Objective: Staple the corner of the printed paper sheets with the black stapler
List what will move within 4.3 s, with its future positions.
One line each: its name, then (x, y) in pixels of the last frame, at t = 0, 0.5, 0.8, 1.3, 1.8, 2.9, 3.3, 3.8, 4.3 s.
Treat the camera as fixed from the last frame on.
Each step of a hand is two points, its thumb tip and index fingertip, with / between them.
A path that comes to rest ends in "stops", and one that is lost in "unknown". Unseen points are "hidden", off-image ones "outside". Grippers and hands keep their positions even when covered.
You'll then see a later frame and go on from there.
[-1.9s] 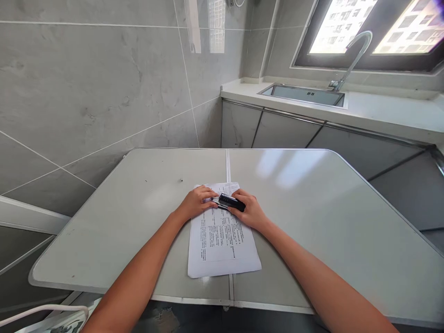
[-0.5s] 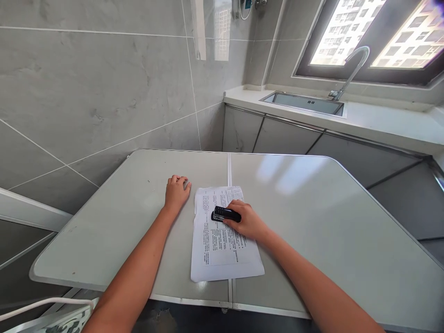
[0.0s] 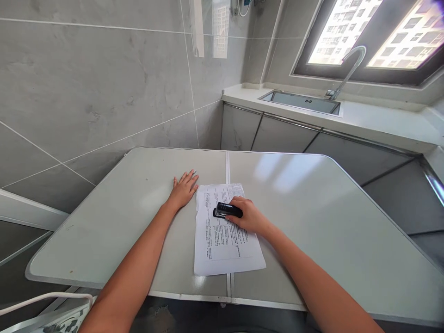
black stapler: (228, 211) (227, 214) (219, 212) (200, 215) (215, 212) (226, 213) (226, 204) (236, 198) (233, 214)
small strip of staples: hidden hidden hidden hidden hidden hidden hidden (202, 195) (204, 217)
left hand: (197, 184)/(199, 177) (209, 201)/(214, 192) (204, 196)/(208, 193) (190, 179)/(191, 182) (206, 198)/(211, 194) (212, 221)/(216, 208) (200, 180)/(217, 193) (204, 190)/(210, 190) (209, 187)/(213, 187)
right hand: (227, 217)/(232, 215) (224, 219)/(225, 214) (217, 219)/(216, 210) (203, 222)/(194, 211) (215, 220)/(207, 209) (228, 223)/(224, 207) (234, 214)/(222, 210) (240, 206)/(233, 198) (232, 215)/(228, 209)

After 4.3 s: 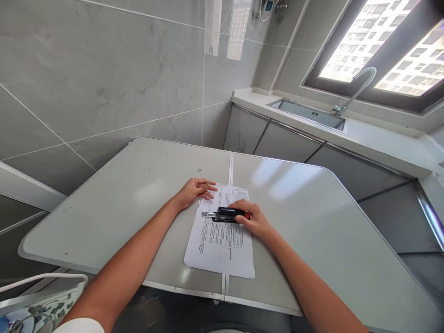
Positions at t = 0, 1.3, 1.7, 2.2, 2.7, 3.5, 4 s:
black stapler: (232, 215) (230, 215) (230, 215) (230, 215) (230, 215) (235, 206) (233, 207)
small strip of staples: (199, 169) (199, 169) (196, 170) hidden hidden (214, 196) (215, 201)
small strip of staples: (205, 214) (220, 195) (270, 189) (261, 182) stops
left hand: (212, 185)/(215, 186) (222, 198)/(221, 201) (201, 179)/(203, 174) (197, 180)/(203, 180) (195, 180)/(201, 179) (215, 194)/(214, 190) (220, 205)/(221, 203)
right hand: (233, 215)/(229, 209) (226, 199)/(222, 203) (262, 186)/(260, 186) (267, 185)/(261, 183) (238, 215)/(232, 208) (237, 209)/(234, 198) (235, 210)/(232, 201)

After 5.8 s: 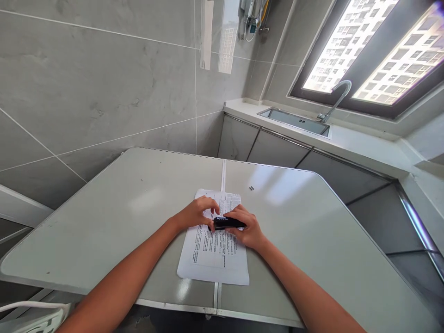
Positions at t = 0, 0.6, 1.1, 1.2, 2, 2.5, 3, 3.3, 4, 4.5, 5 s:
black stapler: (228, 223) (261, 205) (255, 213) (257, 205) (246, 219) (244, 219) (242, 219) (242, 221) (255, 216) (217, 223) (256, 238)
printed paper sheets: (216, 237) (215, 229) (213, 226) (213, 226) (212, 226) (211, 226) (211, 226) (211, 226) (211, 226) (210, 229) (248, 239)
left hand: (217, 229)/(215, 215) (219, 219)/(221, 202) (217, 216)/(218, 200) (217, 216)/(219, 201) (220, 233)/(230, 228) (220, 237)/(234, 230) (219, 237)/(234, 230) (220, 236)/(234, 230) (218, 237)/(234, 225) (205, 191)/(206, 195) (205, 193)/(207, 199)
right hand: (226, 227)/(225, 217) (259, 209)/(258, 200) (253, 217)/(248, 207) (255, 210)/(250, 200) (245, 223)/(235, 212) (241, 223)/(230, 213) (240, 223)/(230, 214) (239, 223)/(227, 214) (260, 219)/(260, 217) (222, 229)/(227, 228) (259, 254)/(261, 242)

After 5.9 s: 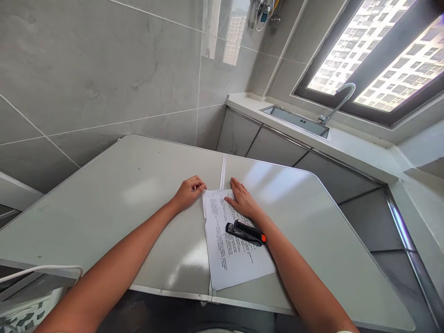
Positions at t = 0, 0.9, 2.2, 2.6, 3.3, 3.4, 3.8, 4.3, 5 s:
black stapler: (246, 233) (246, 233) (194, 215) (192, 220) (195, 220) (194, 221) (199, 219) (215, 225) (219, 226)
printed paper sheets: (234, 238) (192, 224) (185, 226) (185, 226) (185, 226) (184, 226) (191, 225) (209, 227) (216, 226)
left hand: (205, 185)/(206, 190) (190, 180)/(191, 181) (193, 186)/(196, 184) (194, 185)/(195, 186) (193, 179)/(193, 183) (193, 179)/(193, 182) (193, 177)/(193, 179) (201, 179)/(206, 174) (198, 177)/(202, 172)
right hand: (225, 198)/(228, 180) (200, 184)/(199, 176) (200, 222)/(197, 214) (197, 227)/(192, 218) (203, 230)/(201, 219) (202, 231)/(201, 221) (205, 229)/(205, 221) (222, 233)/(221, 226) (228, 234)/(225, 225)

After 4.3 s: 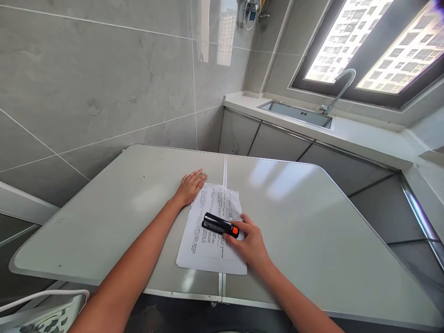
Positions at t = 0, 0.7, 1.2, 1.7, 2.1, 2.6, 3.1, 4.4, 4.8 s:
black stapler: (221, 227) (226, 226) (225, 226) (227, 205) (226, 198) stops
printed paper sheets: (214, 228) (221, 227) stops
left hand: (203, 182)/(208, 177) (201, 180)/(204, 175) (203, 181)/(206, 176) (208, 197)/(215, 193) (210, 201)/(214, 196) (215, 204)/(215, 199) (215, 204)/(215, 197) (218, 199)/(216, 186) (225, 218)/(229, 203)
right hand: (227, 234)/(226, 227) (233, 235)/(230, 225) (231, 234)/(232, 230) (233, 210)/(231, 204) (231, 202)/(230, 192) (236, 200)/(237, 199) (230, 202)/(228, 195) (231, 205)/(230, 196) (227, 214)/(220, 213)

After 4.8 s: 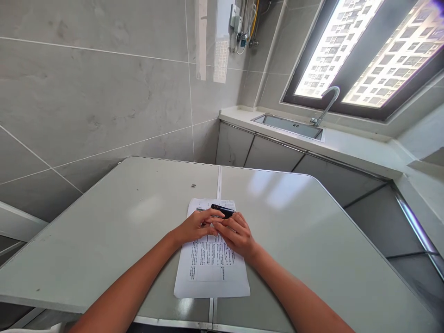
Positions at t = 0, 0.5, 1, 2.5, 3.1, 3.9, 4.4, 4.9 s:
small strip of staples: (194, 185) (194, 185) hidden hidden hidden (200, 201) (202, 204) hidden
left hand: (217, 232)/(222, 217) (194, 197)/(196, 196) (199, 201)/(199, 190) (190, 195)/(195, 189) (188, 196)/(192, 194) (200, 197)/(200, 195) (204, 201)/(205, 200) (207, 209)/(209, 209)
right hand: (220, 228)/(212, 227) (264, 197)/(260, 194) (254, 200)/(251, 199) (255, 200)/(251, 194) (224, 221)/(220, 205) stops

